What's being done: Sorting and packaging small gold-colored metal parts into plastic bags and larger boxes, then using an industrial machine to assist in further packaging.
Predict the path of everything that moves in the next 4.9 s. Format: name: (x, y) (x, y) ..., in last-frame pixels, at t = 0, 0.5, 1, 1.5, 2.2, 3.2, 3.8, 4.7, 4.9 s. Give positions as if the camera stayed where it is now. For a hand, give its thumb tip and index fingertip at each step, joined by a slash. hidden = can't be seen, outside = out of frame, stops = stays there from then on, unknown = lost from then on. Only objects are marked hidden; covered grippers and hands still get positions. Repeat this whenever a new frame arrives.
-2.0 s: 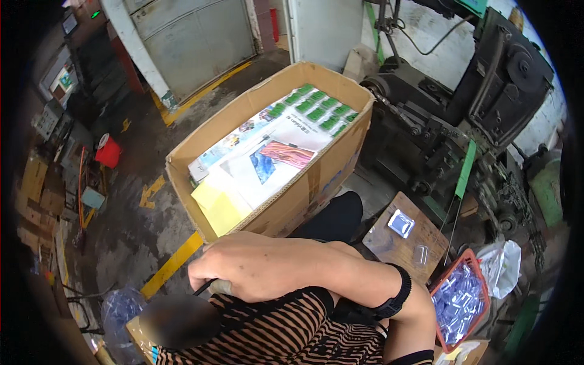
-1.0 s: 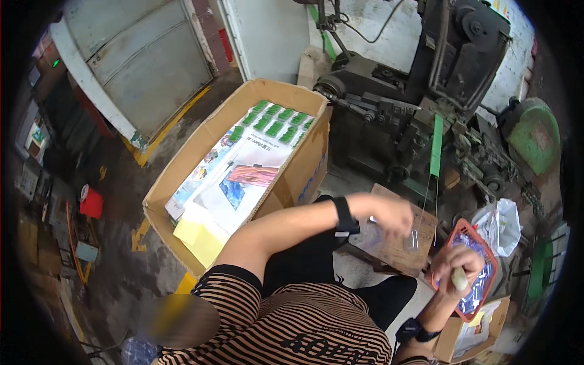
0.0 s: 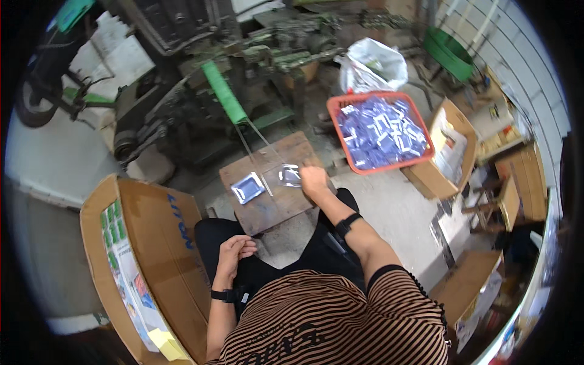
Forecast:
bunch of green paper clips: hidden hidden hidden hidden hidden (254, 130) (279, 181) (285, 187) (305, 213)
clear plastic blister tray: hidden hidden hidden (285, 214) (273, 207) (293, 202) (286, 193) (289, 193) (306, 215)
clear plastic blister tray: (290, 175) (289, 169) (299, 182) (310, 197) (291, 184) stops
left hand: (243, 240)/(251, 239) (243, 239)/(249, 240) (245, 238)/(252, 238) (283, 208)/(287, 208) (255, 195)/(274, 193) (273, 187)/(292, 185) (261, 179)/(278, 172) (274, 169)/(287, 172) (297, 193)/(309, 199)
right hand: (303, 176)/(304, 174) (296, 173)/(298, 168) (303, 173)/(304, 174) (313, 188)/(314, 185) (313, 151)/(302, 137) (261, 117)/(251, 110) (280, 166)/(274, 162) (296, 173)/(285, 165) (317, 172)/(307, 162)

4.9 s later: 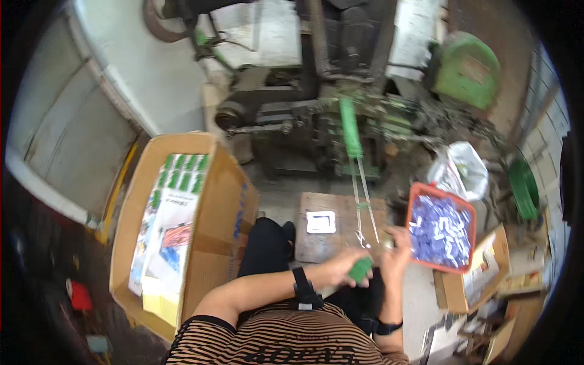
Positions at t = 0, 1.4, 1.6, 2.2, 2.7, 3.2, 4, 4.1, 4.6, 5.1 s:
bunch of green paper clips: hidden hidden hidden hidden hidden (363, 200) (360, 237) (359, 238) (357, 234) (360, 258)
clear plastic blister tray: hidden hidden hidden (370, 240) (335, 243) (359, 254) (358, 245) (358, 247) (357, 244) (359, 264)
left hand: (366, 250)/(370, 259) (203, 156)/(208, 153) (278, 145)/(290, 145) (317, 208)/(325, 210) (327, 223)/(341, 233) (350, 231)/(365, 240) (345, 223)/(363, 229) (347, 225)/(365, 231) (342, 222)/(358, 226) (361, 237)/(368, 243)
right hand: (390, 243)/(388, 231) (372, 243)/(374, 246) (372, 244)/(373, 246) (374, 245)/(377, 243) (381, 219)/(376, 205) (374, 184)/(370, 183) (371, 166)/(361, 137) (374, 165)/(364, 143) (363, 223)/(361, 217) (372, 247)/(373, 240)

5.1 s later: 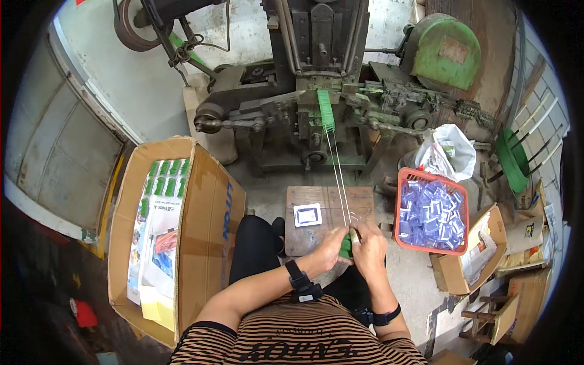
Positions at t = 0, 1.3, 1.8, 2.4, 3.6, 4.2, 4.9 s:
bunch of green paper clips: (346, 246) (318, 245) (141, 180) (178, 211) stops
bunch of green paper clips: hidden hidden hidden hidden hidden (330, 128) (346, 214)
clear plastic blister tray: (346, 252) (319, 243) (140, 182) (178, 212) stops
clear plastic blister tray: (354, 219) (354, 219) hidden hidden (326, 181) (329, 240) (352, 242)
left hand: (344, 224)/(352, 230) (321, 224)/(327, 229) (142, 156)/(146, 165) (176, 210)/(176, 207) (304, 153)/(326, 157) (315, 216)/(334, 229) (337, 219)/(354, 226)
right hand: (356, 233)/(355, 227) (364, 239)/(364, 228) (356, 227)/(365, 227) (367, 221)/(370, 221) (330, 195)/(334, 204) (343, 122)/(333, 111) (357, 199)/(349, 195)

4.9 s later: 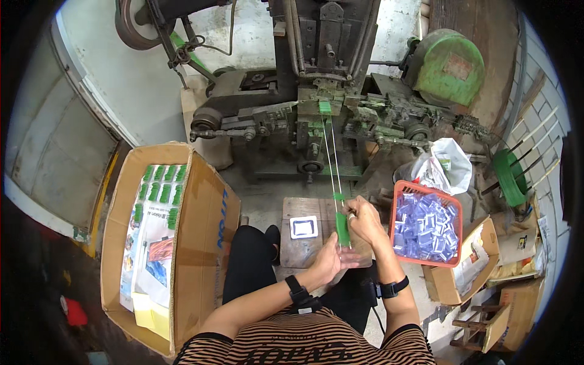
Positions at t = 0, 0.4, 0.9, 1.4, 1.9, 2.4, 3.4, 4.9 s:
stack of bluish plastic trays: (303, 226) (303, 226) (303, 226) (303, 226) (303, 226) (303, 226) (321, 227) (344, 230)
bunch of green paper clips: (342, 228) (344, 237) (342, 285) (161, 192) (155, 206) (161, 215) stops
clear plastic blister tray: (347, 255) (344, 246) (342, 287) (162, 194) (155, 208) (161, 217) stops
left hand: (333, 233)/(350, 239) (330, 219)/(345, 223) (353, 269)/(355, 280) (168, 165)/(174, 173) (152, 194)/(155, 200) (151, 216)/(154, 211) (135, 220)/(136, 217) (146, 201)/(160, 179)
right hand: (355, 213)/(346, 210) (352, 226)/(346, 222) (360, 218)/(353, 213) (345, 139)/(344, 116) (388, 238)/(384, 239) (338, 241)/(337, 236) (344, 227)/(348, 222) (354, 229)/(355, 220)

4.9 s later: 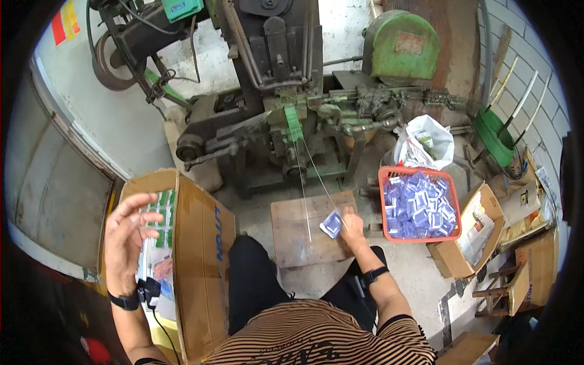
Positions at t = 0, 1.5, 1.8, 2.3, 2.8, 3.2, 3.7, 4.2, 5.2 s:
newspaper sheet: hidden outside outside outside outside outside (472, 364) outside hidden
left hand: (139, 214)/(149, 197) (458, 240)/(453, 237) (473, 264)/(467, 269) (520, 247)/(517, 249) (513, 299)/(510, 299) (481, 343)/(479, 343) (474, 344)/(471, 343) (488, 353)/(487, 353) unknown
right hand: (344, 222)/(344, 214) outside outside outside outside outside outside unknown

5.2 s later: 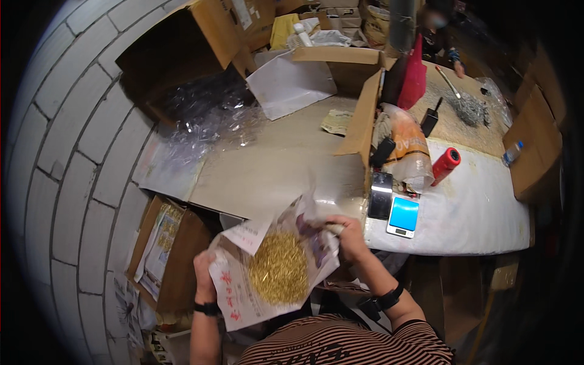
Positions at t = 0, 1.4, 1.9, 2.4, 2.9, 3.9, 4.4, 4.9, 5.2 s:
newspaper sheet: (272, 262) (289, 186) (270, 188) (258, 174) (272, 188) (258, 169) (263, 177) (271, 178) (270, 174)
pile of gold paper clips: (278, 268) (271, 197) (300, 130) (307, 124) stops
left hand: (213, 255)/(218, 261) (240, 205)/(242, 205) (230, 206)/(232, 205) (218, 218)/(215, 199) (235, 236)/(244, 220) (212, 206)/(220, 197) (216, 212)/(224, 203) (212, 206)/(214, 204) (212, 200)/(212, 202)
right hand: (326, 228)/(318, 222) (279, 181)/(293, 182) (320, 112)/(322, 118) (279, 218)/(283, 197) (302, 256)/(290, 231) (307, 235)/(302, 223) (315, 240)/(314, 234) (336, 239)/(338, 238) (340, 228)/(341, 230)

